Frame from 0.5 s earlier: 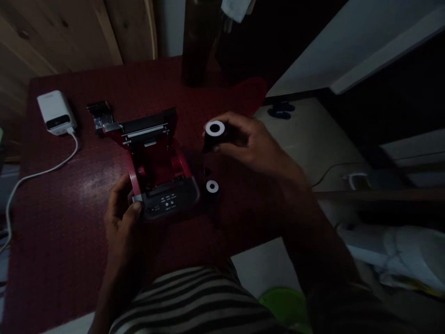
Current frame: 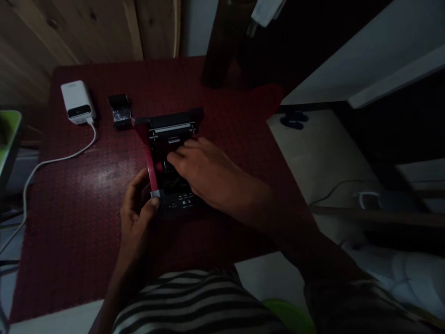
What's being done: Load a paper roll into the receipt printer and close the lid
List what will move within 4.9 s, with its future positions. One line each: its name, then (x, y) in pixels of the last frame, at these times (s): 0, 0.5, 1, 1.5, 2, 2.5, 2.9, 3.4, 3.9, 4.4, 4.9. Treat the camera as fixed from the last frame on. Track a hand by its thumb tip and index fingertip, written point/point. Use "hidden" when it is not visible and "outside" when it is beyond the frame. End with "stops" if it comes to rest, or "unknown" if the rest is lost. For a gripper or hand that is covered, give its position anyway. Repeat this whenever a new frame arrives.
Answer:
black paper roll with white end: (170, 167) (172, 169) (171, 170) (177, 176) hidden hidden hidden (175, 172) (171, 167) (168, 163) (237, 127)
left hand: (159, 194)/(150, 169) (159, 194)/(150, 170) (151, 188)/(144, 167) (133, 132)/(147, 140) (159, 180)/(147, 155) (157, 190)/(148, 165) (156, 193)/(149, 168) stops
right hand: (178, 164)/(169, 173) (178, 164)/(165, 169) (180, 177)/(175, 193) (187, 189)/(178, 192) (190, 191)/(178, 193) (211, 191)/(200, 177) (221, 192)/(212, 181) (219, 189)/(209, 181) (175, 164)/(168, 169) (174, 162)/(159, 159) (228, 136)/(233, 123)

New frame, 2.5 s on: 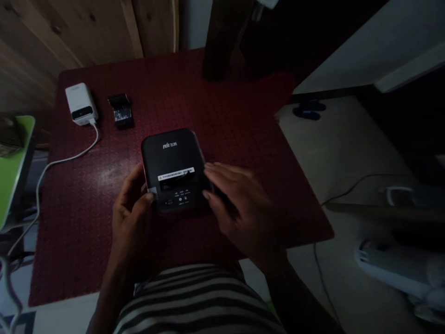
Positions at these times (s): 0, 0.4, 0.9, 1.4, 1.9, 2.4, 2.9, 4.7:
black paper roll with white end: (226, 190) (226, 190) (226, 190) (226, 190) (226, 190) (226, 190) (226, 190) (174, 172)
black paper roll with white end: hidden hidden (173, 169) (169, 165) (166, 161) (234, 121) (222, 139) (221, 140)
right hand: (207, 188)/(195, 174) (218, 189)/(208, 178) (216, 186)/(205, 178) (173, 161)/(167, 166) (173, 160)/(157, 157) (226, 131)/(231, 117) (216, 149)/(219, 132) (175, 165)/(162, 174)

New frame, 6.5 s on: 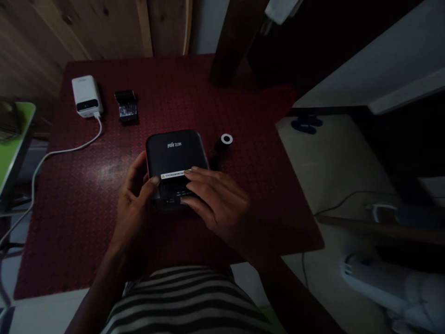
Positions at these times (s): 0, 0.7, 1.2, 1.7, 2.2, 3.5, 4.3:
black paper roll with white end: hidden hidden (176, 171) (175, 167) (174, 163) (225, 192) (225, 192)
black paper roll with white end: (225, 144) (225, 144) (225, 144) (225, 144) (225, 144) (227, 143) (173, 162)
left hand: (159, 175)/(149, 151) (159, 187)/(151, 158) (157, 186)/(149, 159) stops
right hand: (184, 196)/(179, 193) (211, 204)/(220, 186) (209, 202)/(215, 180) (175, 157)/(169, 164) (180, 162)/(168, 163) (228, 157)/(231, 136) (180, 159)/(169, 167)

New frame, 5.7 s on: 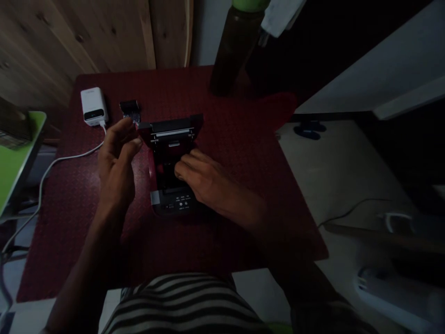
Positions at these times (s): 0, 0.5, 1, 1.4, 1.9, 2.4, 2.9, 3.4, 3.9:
black and red receipt printer with hinged lid: (175, 169) (177, 170) (178, 176) (178, 175) (179, 176) (180, 177) (179, 174) (174, 170) (175, 170)
black paper roll with white end: (172, 173) (173, 173) (177, 182) hidden hidden hidden (178, 173) (171, 168) (172, 165)
left hand: (142, 136)/(134, 122) (137, 126)/(137, 120) (150, 147)/(143, 134) (160, 178)/(153, 154) (156, 184)/(151, 163) (159, 190)/(151, 163) stops
right hand: (186, 170)/(176, 184) (180, 175)/(183, 187) (193, 186)/(182, 195) (192, 192)/(180, 196) (215, 190)/(201, 176) (219, 192)/(208, 183) (221, 186)/(209, 178) (172, 160)/(163, 165) (176, 162)/(165, 165)

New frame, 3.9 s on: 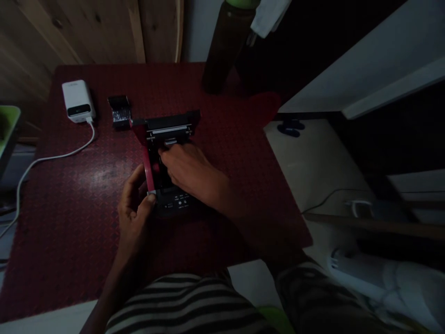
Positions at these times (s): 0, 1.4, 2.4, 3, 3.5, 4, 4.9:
black paper roll with white end: (220, 197) (220, 197) (170, 168) (173, 173) (171, 174) (174, 176) hidden
black paper roll with white end: (167, 164) (215, 150) stops
left hand: (156, 191)/(146, 165) (154, 190)/(146, 167) (154, 192)/(146, 167) (154, 192)/(146, 168) (152, 193)/(146, 170) (113, 114)/(142, 126) (154, 179)/(147, 161)
right hand: (171, 161)/(160, 164) (226, 184)/(224, 174) (175, 161)/(167, 169) (178, 168)/(159, 175) (171, 175)/(172, 186) (181, 177)/(175, 186) (185, 196)/(172, 185)

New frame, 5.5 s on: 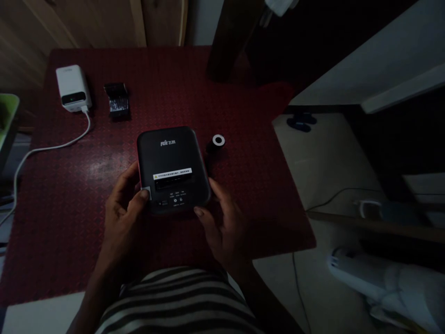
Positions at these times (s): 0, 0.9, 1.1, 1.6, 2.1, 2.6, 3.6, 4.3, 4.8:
black paper roll with white end: hidden (170, 167) (169, 167) (166, 161) (162, 163) (237, 179) (214, 188) hidden hidden
black paper roll with white end: (216, 145) (216, 145) (216, 145) (216, 145) (216, 145) (216, 145) (217, 145) (169, 161) (159, 162)
right hand: (197, 205)/(203, 176) (212, 180)/(201, 168) (171, 163)/(162, 169) (170, 161)/(160, 158) (168, 156)/(160, 160) (229, 188)/(233, 172) (212, 153)/(212, 138) (184, 161)/(169, 162) (174, 155)/(167, 160)

